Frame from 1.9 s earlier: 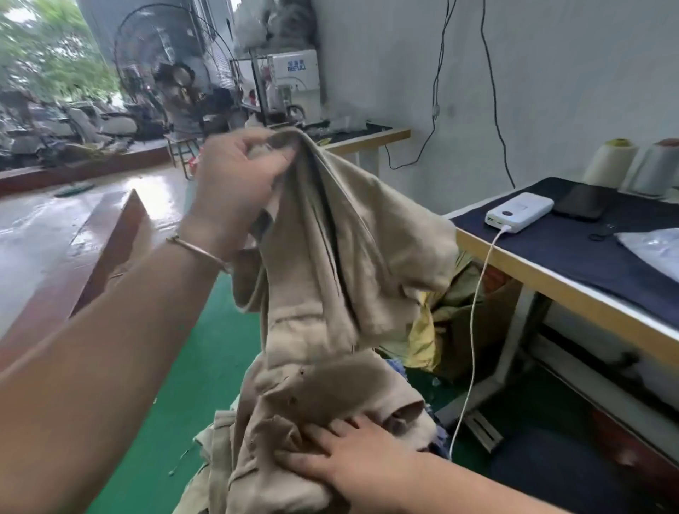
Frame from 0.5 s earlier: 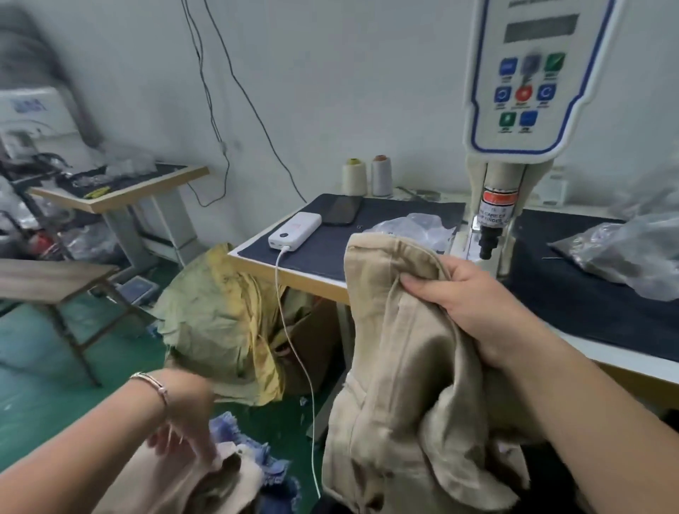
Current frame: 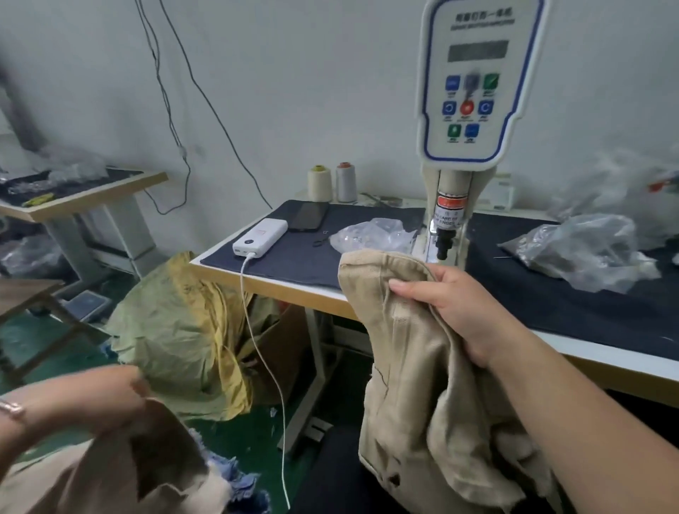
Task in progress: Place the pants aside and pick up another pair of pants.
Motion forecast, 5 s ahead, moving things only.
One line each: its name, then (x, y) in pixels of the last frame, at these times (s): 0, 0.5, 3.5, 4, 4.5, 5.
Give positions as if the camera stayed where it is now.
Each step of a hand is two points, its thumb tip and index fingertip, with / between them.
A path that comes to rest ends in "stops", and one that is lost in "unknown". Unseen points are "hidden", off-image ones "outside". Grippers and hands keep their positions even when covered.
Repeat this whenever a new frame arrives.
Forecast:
beige short pants: (440, 392) (507, 474) hidden hidden hidden hidden
beige short pants: (218, 466) (361, 349) outside (638, 441) (592, 378) (488, 393)
right hand: (385, 284)/(376, 282) (395, 398)/(360, 302) unknown

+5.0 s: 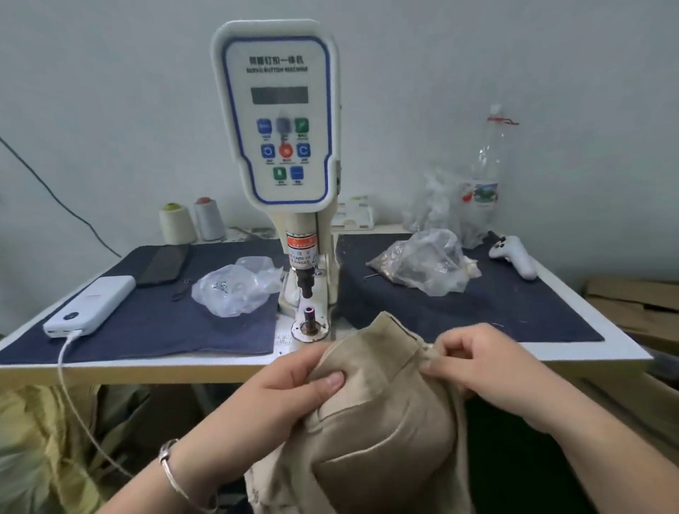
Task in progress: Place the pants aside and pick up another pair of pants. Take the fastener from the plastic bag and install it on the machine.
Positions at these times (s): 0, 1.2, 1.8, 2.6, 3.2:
beige short pants: (371, 429) (326, 422) (313, 422) (309, 427) (251, 443)
left hand: (344, 378)/(371, 357) (302, 404)/(320, 392) (283, 417)/(303, 403) (284, 374)/(305, 364) (170, 355)/(197, 335)
right hand: (414, 367)/(436, 381) (415, 276)/(420, 278) (415, 274)/(415, 270) (442, 264)/(441, 260) (372, 318)/(371, 313)

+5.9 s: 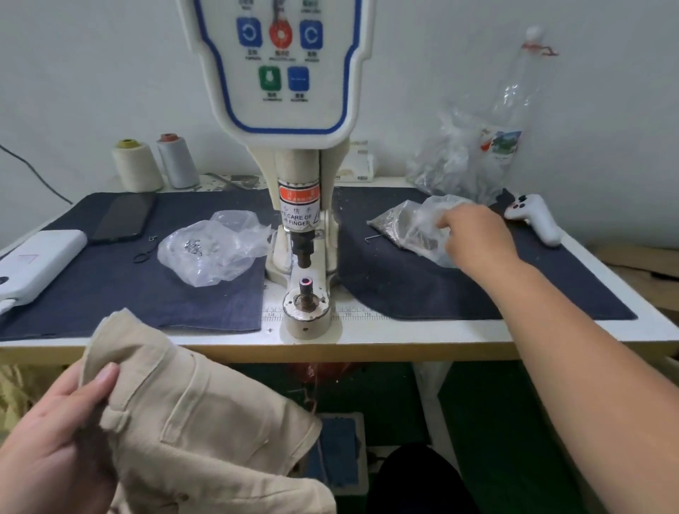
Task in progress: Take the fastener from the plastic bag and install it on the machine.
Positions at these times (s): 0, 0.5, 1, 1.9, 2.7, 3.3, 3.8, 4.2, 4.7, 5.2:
beige short pants: hidden hidden (211, 421) (236, 450) (233, 452) (234, 450) stops
small metal fastener cap: hidden hidden hidden (433, 234) (308, 274) (309, 267) (311, 263) (310, 267) (304, 267) hidden
right hand: (460, 231)/(441, 219) (422, 246)/(421, 252) (434, 245)/(432, 246) (437, 227)/(435, 230) (305, 275)/(303, 279) (306, 271)/(305, 276) (312, 271)/(306, 270) (311, 279)/(304, 275) (323, 277)/(295, 269) (327, 285)/(302, 273)

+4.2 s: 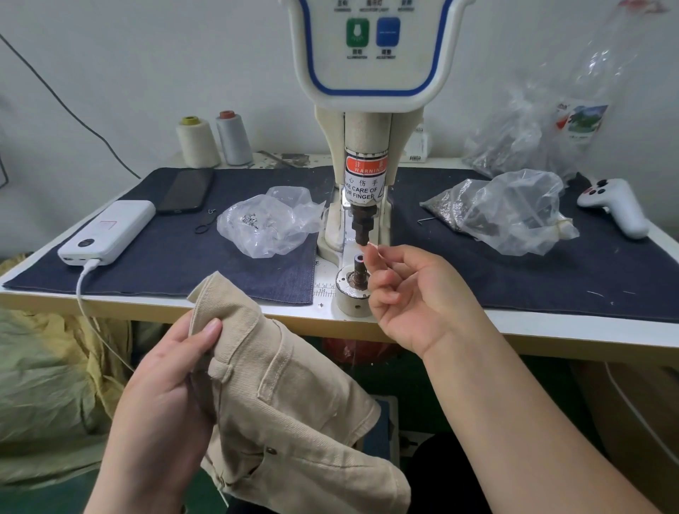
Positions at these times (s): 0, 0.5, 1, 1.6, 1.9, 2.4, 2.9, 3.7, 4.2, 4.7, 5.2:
beige short pants: (292, 411) (291, 410) (291, 409) (236, 371) (206, 360) (208, 342) (207, 345) (215, 386) (247, 385) (279, 384) (279, 385)
small metal fastener stud: hidden hidden hidden hidden hidden hidden hidden (212, 252) (404, 277) (360, 251) (361, 253)
left hand: (219, 328)/(244, 309) (218, 325)/(246, 305) (215, 322)/(245, 301) (154, 276)/(190, 258) (140, 270)/(177, 254) (143, 255)/(174, 235) (142, 257)/(169, 237) (143, 293)/(177, 272) unknown
right hand: (369, 256)/(362, 251) (383, 254)/(352, 245) (386, 263)/(359, 250) (265, 221)/(250, 214) (258, 217)/(258, 216) (273, 216)/(264, 216) (269, 222)/(259, 224) (218, 249)/(219, 256) (405, 278)/(401, 277) (363, 252)/(361, 253) (360, 254)/(363, 256)

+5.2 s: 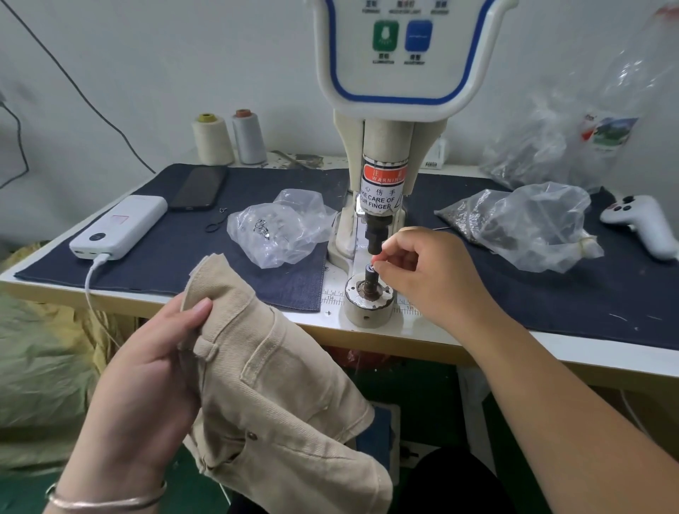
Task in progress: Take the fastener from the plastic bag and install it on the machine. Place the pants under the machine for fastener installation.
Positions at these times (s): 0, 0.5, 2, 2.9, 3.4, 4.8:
beige short pants: (282, 397) (287, 398) outside outside (444, 505) (400, 371)
small metal fastener stud: (372, 262) (372, 262) (382, 291) (382, 291) hidden hidden
left hand: (211, 310)/(241, 287) (216, 310)/(245, 289) (377, 500)/(373, 436) (348, 420)/(339, 408) (376, 279)/(406, 320) (339, 254)/(322, 283)
right hand: (372, 263)/(375, 266) (372, 263)/(375, 265) outside/(429, 498) (528, 444)/(518, 406) outside/(439, 412) (430, 269)/(428, 287)

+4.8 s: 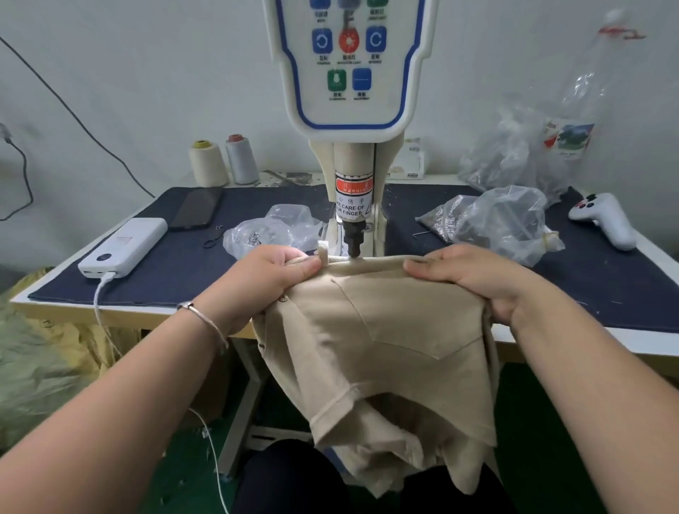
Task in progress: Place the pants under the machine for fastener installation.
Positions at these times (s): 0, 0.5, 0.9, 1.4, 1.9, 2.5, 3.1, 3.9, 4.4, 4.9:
beige short pants: (382, 360) (378, 350) (376, 350) (374, 355) (355, 366) (365, 357) stops
left hand: (323, 258)/(310, 286) (338, 245)/(322, 274) (331, 258)/(328, 277) (332, 267)/(320, 288) (309, 263)/(311, 281) (322, 239)/(313, 276) (328, 251)/(301, 278) (328, 258)/(299, 281) (327, 253)/(309, 286) (323, 256)/(297, 283)
right hand: (401, 267)/(403, 283) (407, 260)/(396, 267) (404, 256)/(418, 277) (392, 262)/(415, 289) (399, 248)/(402, 266) (402, 257)/(405, 271) (398, 251)/(423, 274) (397, 257)/(419, 281) (397, 248)/(415, 281) (393, 255)/(410, 284)

